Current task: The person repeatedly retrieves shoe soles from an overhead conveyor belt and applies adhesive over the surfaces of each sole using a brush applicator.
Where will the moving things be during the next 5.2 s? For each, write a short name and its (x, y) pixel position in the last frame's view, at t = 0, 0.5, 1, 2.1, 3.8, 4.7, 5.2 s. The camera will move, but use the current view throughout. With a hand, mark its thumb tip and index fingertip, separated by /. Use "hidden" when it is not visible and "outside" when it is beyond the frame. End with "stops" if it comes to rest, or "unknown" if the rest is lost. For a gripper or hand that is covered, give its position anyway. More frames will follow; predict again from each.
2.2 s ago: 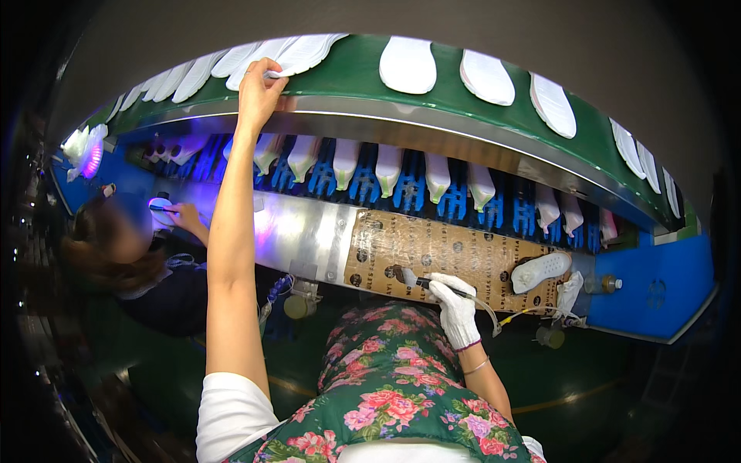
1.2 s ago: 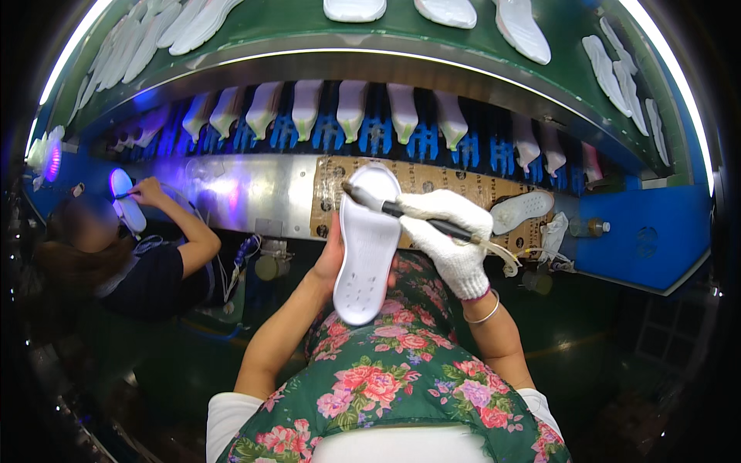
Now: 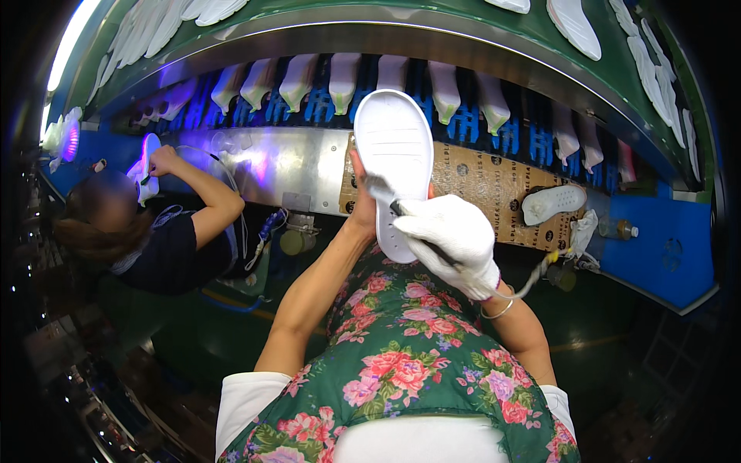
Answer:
black-handled glue brush: (408, 218) (417, 206) (400, 237) (397, 239) (459, 182) (456, 151) (436, 161)
white shoe sole: (395, 174) (370, 150) (373, 135) (426, 187) (419, 176) (426, 175) (423, 164)
left hand: (339, 151)/(418, 146) (321, 138)/(410, 143) (320, 113)/(406, 117) (456, 146)/(439, 159) (412, 168)/(430, 170) (383, 183)/(438, 172) (391, 172)/(439, 164)
right hand: (412, 231)/(406, 223) (418, 224)/(413, 210) (407, 252)/(400, 240) (399, 253)/(393, 243) (456, 192)/(456, 176) (454, 182)/(455, 157) (436, 181)/(441, 159)

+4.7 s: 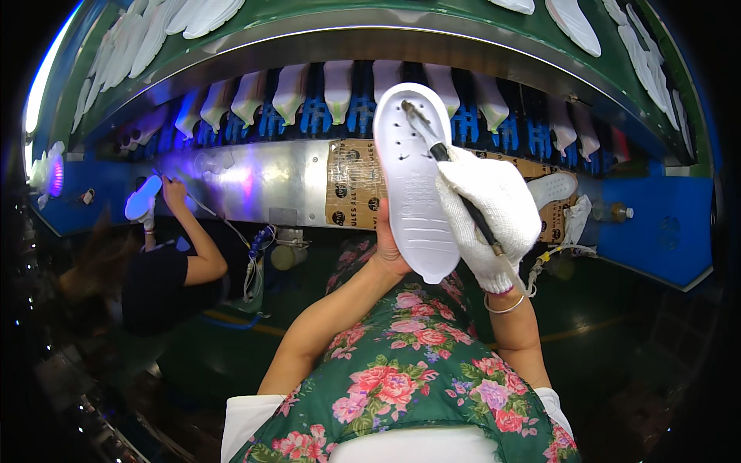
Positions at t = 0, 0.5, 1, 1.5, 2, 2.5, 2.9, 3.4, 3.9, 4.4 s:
black-handled glue brush: (446, 162) (426, 174) (415, 186) (393, 215) (407, 218) (374, 261) (369, 256) (424, 199) (462, 192) (414, 221)
white shoe sole: (417, 183) (413, 171) (384, 149) (367, 135) (373, 136) (395, 140) (411, 147) (388, 159) (306, 132) outside
left hand: (373, 196)/(429, 177) (380, 182)/(429, 169) (339, 167)/(403, 139) (316, 158)/(401, 133) (307, 150)/(393, 126) (303, 136)/(396, 126) (318, 130)/(399, 129) (335, 157)/(389, 148) (242, 196)/(339, 111) (333, 15)/outside
right hand: (447, 194)/(446, 170) (428, 194)/(431, 172) (420, 198)/(419, 183) (398, 228)/(390, 216) (403, 235)/(401, 222) (379, 272)/(368, 266) (375, 272)/(359, 262) (426, 207)/(422, 193) (464, 202)/(464, 185) (414, 225)/(414, 214)

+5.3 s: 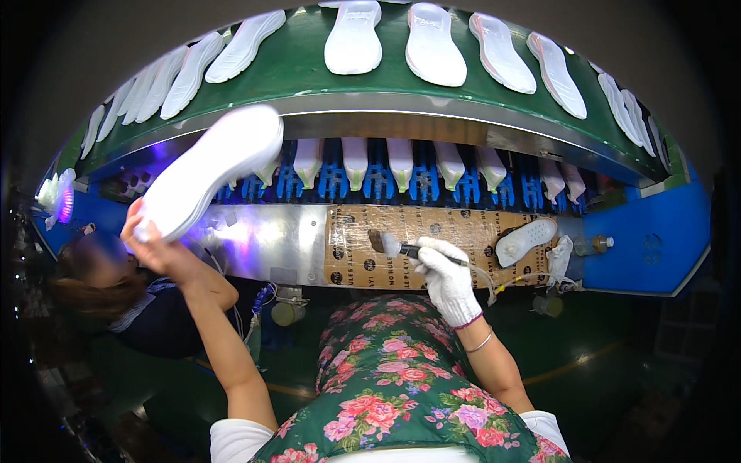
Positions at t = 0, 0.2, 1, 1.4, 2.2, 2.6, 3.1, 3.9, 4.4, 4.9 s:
black-handled glue brush: (417, 252) (410, 254) (401, 236) (400, 241) (362, 293) (361, 295) (360, 301) (363, 298) (368, 292) (428, 236)
white shoe sole: (211, 171) (258, 268) (383, 274) (376, 268) (332, 222) (316, 217) (346, 204) (383, 248) (372, 244) (382, 225)
left hand: (153, 218)/(145, 205) (184, 231)/(192, 211) (339, 253)/(405, 250) (329, 248)/(396, 241) (287, 224)/(365, 222) (274, 215)/(346, 205) (294, 184)/(370, 190) (406, 220)/(396, 217) (402, 218)/(387, 221) (357, 190)/(401, 204)
right hand: (424, 253)/(421, 241) (417, 262)/(411, 244) (401, 252)/(399, 237) (397, 261)/(392, 249) (368, 304)/(354, 294) (370, 306)/(358, 295) (365, 310)/(349, 302) (370, 308)/(360, 299) (372, 303)/(362, 297) (426, 241)/(426, 226)

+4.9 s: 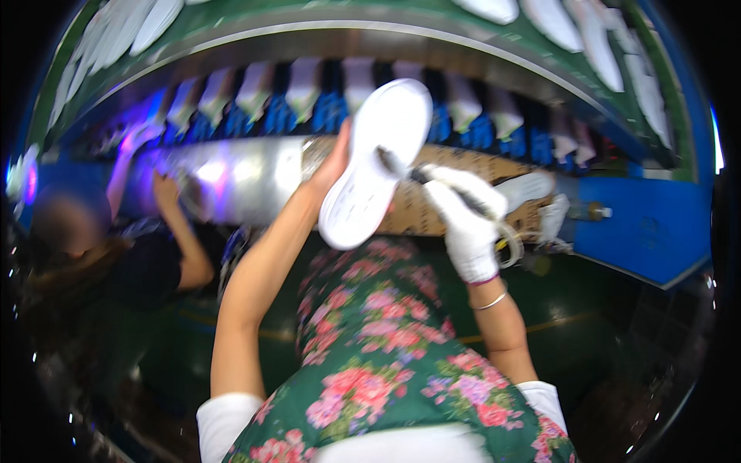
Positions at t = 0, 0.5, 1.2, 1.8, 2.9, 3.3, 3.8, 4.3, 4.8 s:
black-handled glue brush: (431, 182) (405, 207) (412, 167) (380, 195) (374, 201) (357, 227) (337, 259) (346, 236) (372, 211)
white shoe sole: (375, 164) (364, 187) (383, 187) (381, 180) (333, 139) (340, 132) (345, 144) (365, 153) (342, 143)
left hand: (348, 123)/(397, 141) (318, 171)/(368, 166) (340, 190)/(396, 172) (343, 186)/(400, 176) (282, 146)/(362, 125) (275, 138)/(363, 121) (251, 135)/(359, 132) (275, 122)/(368, 125) (289, 132)/(355, 128)
right hand: (429, 187)/(430, 171) (405, 218)/(404, 203) (413, 195)/(415, 173) (387, 210)/(390, 192) (373, 226)/(364, 215) (359, 245)/(351, 236) (349, 270)/(341, 262) (349, 258)/(341, 246) (376, 222)/(371, 208)

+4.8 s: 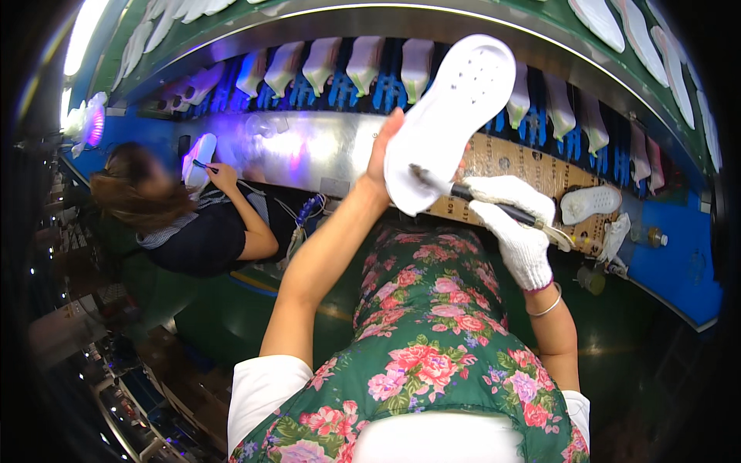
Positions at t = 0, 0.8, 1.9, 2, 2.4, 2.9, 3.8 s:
black-handled glue brush: (469, 193) (491, 189) (464, 200) (457, 197) (466, 202) (509, 176) (486, 167)
white shoe sole: (449, 123) outside stops
white shoe sole: outside outside outside outside outside (251, 144) (453, 202)
left hand: (393, 105)/(456, 112) outside outside outside outside (185, 135)/(188, 113) (396, 170)/(479, 181)
right hand: (471, 205)/(468, 190) (493, 194)/(496, 181) (464, 200)/(465, 192) (460, 198)/(462, 189) (469, 203)/(470, 193) (517, 182)/(516, 162) (483, 185)/(486, 164)

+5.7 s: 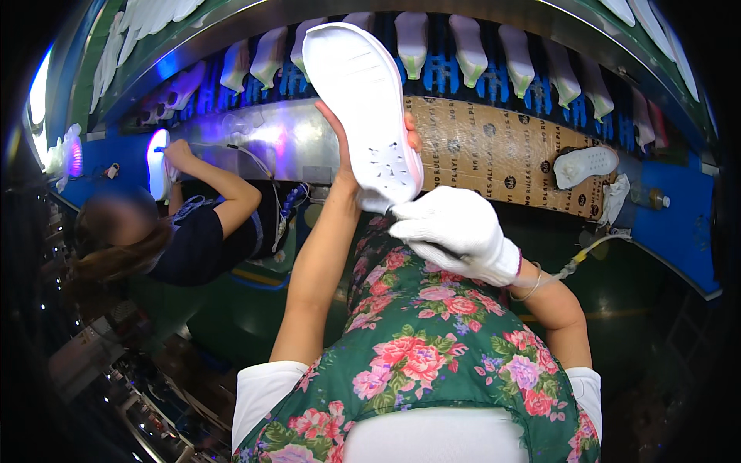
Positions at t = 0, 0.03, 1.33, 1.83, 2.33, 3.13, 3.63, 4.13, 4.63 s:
black-handled glue brush: (410, 220) (405, 226) (423, 197) (427, 184) (478, 139) (463, 161) (470, 123) (445, 153) (455, 137)
white shoe sole: (365, 113) (366, 112) (434, 151) (431, 136) (421, 117) (418, 129) (440, 140) (432, 124) (408, 102)
left hand: (304, 107)/(400, 96) (307, 104)/(403, 97) (463, 116)/(444, 129) (462, 106)/(441, 112) (399, 81)/(452, 106) (366, 147)/(421, 118) (406, 149)/(460, 131) (401, 137)/(460, 120) (364, 112)/(438, 92)
right hand: (415, 235)/(405, 227) (417, 232)/(408, 223) (423, 216)/(413, 206) (429, 206)/(419, 194) (480, 148)/(480, 127) (465, 175)/(464, 158) (469, 160)/(464, 126) (451, 170)/(452, 145) (451, 163)/(448, 143)

